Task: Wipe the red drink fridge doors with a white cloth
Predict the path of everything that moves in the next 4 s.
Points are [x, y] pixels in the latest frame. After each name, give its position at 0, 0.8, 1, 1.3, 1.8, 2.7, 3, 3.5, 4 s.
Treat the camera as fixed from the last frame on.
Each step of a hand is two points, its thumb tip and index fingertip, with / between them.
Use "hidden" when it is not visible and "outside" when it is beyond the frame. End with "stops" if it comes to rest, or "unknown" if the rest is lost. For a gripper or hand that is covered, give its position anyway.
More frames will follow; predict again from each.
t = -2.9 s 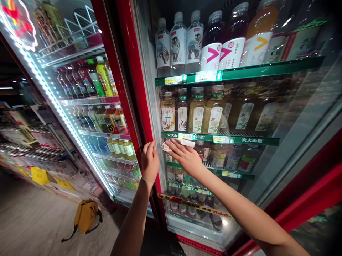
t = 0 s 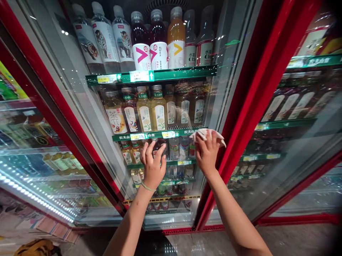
white cloth: [209, 136] [207, 141] [194, 133] [178, 144] [167, 134] [128, 149] [114, 149] [118, 160] [122, 155]
left hand: [162, 156]/[165, 146] [162, 155]/[165, 144] [159, 155]/[161, 145] [147, 156]/[148, 145] [129, 158]/[129, 147] [97, 165]/[97, 154] [89, 166]/[88, 155] [81, 170]/[80, 160] [92, 169]/[93, 159]
right hand: [193, 149]/[189, 138] [195, 149]/[193, 136] [186, 147]/[180, 137] [174, 152]/[167, 143] [156, 150]/[150, 142] [124, 155]/[113, 150] [114, 158]/[101, 153] [115, 167]/[103, 163] [120, 168]/[109, 162]

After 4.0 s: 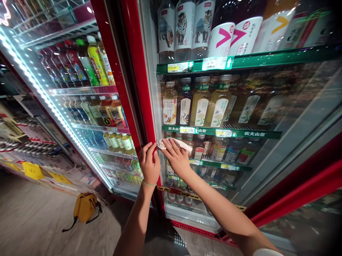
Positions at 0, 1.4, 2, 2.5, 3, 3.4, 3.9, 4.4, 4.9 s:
white cloth: [174, 145] [217, 146] [231, 156] [248, 150] [257, 160] [268, 164] [279, 163] [279, 160] [273, 158]
left hand: [154, 152]/[156, 144] [180, 152]/[184, 145] [193, 154]/[197, 146] [204, 155]/[211, 148] [221, 160]/[229, 154] [227, 163]/[236, 157] [216, 161]/[224, 155] [207, 160]/[213, 155] [202, 160]/[208, 154]
right hand: [171, 157]/[162, 149] [205, 158]/[199, 152] [218, 162]/[212, 156] [232, 162]/[228, 155] [245, 167]/[240, 159] [251, 169]/[247, 160] [256, 166]/[261, 154] [249, 165]/[258, 153] [249, 161]/[267, 152]

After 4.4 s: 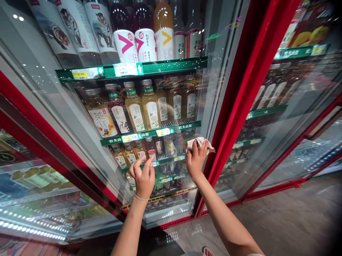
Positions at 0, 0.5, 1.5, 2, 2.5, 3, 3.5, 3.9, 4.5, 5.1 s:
white cloth: [200, 144] [195, 145] [147, 154] [111, 164] [177, 147] [197, 144] [202, 140] [194, 140] [161, 153] [147, 155]
left hand: [150, 165]/[154, 157] [146, 166]/[149, 159] [113, 172]/[114, 163] [85, 185]/[86, 175] [116, 174]/[117, 165] [148, 164]/[152, 155] [148, 164]/[152, 156] [140, 166]/[143, 158] [130, 169]/[134, 161] [105, 175]/[106, 166]
right hand: [186, 154]/[187, 143] [184, 152]/[190, 141] [138, 164]/[134, 156] [107, 176]/[98, 172] [168, 157]/[166, 148] [191, 151]/[193, 140] [188, 151]/[191, 140] [177, 152]/[178, 140] [153, 163]/[151, 154] [135, 167]/[133, 164]

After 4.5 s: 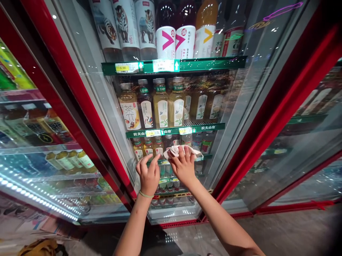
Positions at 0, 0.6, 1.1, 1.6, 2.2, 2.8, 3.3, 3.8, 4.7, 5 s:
white cloth: [182, 151] [169, 151] [144, 156] [136, 156] [156, 155] [178, 155] [210, 157] [226, 153] [229, 158] [229, 161]
left hand: [154, 163]/[159, 156] [132, 165]/[134, 156] [118, 171]/[119, 161] [110, 176]/[110, 166] [125, 170]/[127, 161] [142, 165]/[145, 156] [178, 163]/[184, 157] [190, 162]/[198, 156] [192, 166]/[198, 160] [177, 168]/[181, 164]
right hand: [173, 160]/[172, 151] [157, 162]/[155, 158] [140, 166]/[132, 161] [135, 168]/[126, 164] [151, 168]/[143, 163] [169, 164]/[164, 160] [197, 162]/[198, 153] [214, 159]/[216, 150] [216, 160]/[226, 159] [217, 162]/[226, 158]

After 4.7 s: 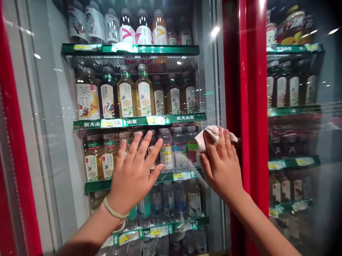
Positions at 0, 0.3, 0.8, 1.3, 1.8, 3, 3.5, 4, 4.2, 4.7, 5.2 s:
white cloth: [215, 137] [216, 142] [212, 150] [211, 148] [211, 155] [182, 157] [177, 158] [208, 150] [187, 157] [174, 148] [150, 164]
left hand: [161, 165]/[162, 142] [135, 171]/[135, 152] [131, 175]/[131, 153] [131, 176]/[131, 153] [129, 179]/[130, 155] [128, 179]/[127, 155] [122, 175]/[117, 153] [122, 175]/[117, 153] [122, 175]/[116, 154] [111, 182]/[111, 161] [101, 192]/[105, 171]
right hand: [201, 154]/[208, 133] [203, 156]/[209, 136] [195, 161]/[197, 139] [190, 164]/[191, 141] [187, 163]/[191, 140] [161, 162]/[162, 139] [160, 171]/[159, 148] [180, 160]/[184, 136] [174, 164]/[175, 141] [152, 163]/[153, 145] [139, 179]/[136, 159]

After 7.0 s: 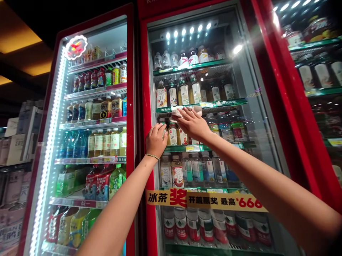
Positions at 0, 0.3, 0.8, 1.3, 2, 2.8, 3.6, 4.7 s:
white cloth: [186, 112] [174, 115] [166, 116] [164, 131] [185, 128] [220, 122] [241, 127] [262, 129]
left hand: [165, 132]/[166, 126] [163, 147]/[166, 140] [162, 152]/[165, 145] [162, 155]/[167, 151] [163, 156]/[169, 150] [193, 135]/[191, 122] [196, 134]/[193, 121] unknown
right hand: [176, 123]/[171, 117] [166, 123]/[161, 118] [159, 129]/[153, 123] [164, 139]/[155, 134] [180, 142]/[172, 133] [209, 136]/[204, 126] [229, 136]/[224, 126] [247, 136]/[246, 122]

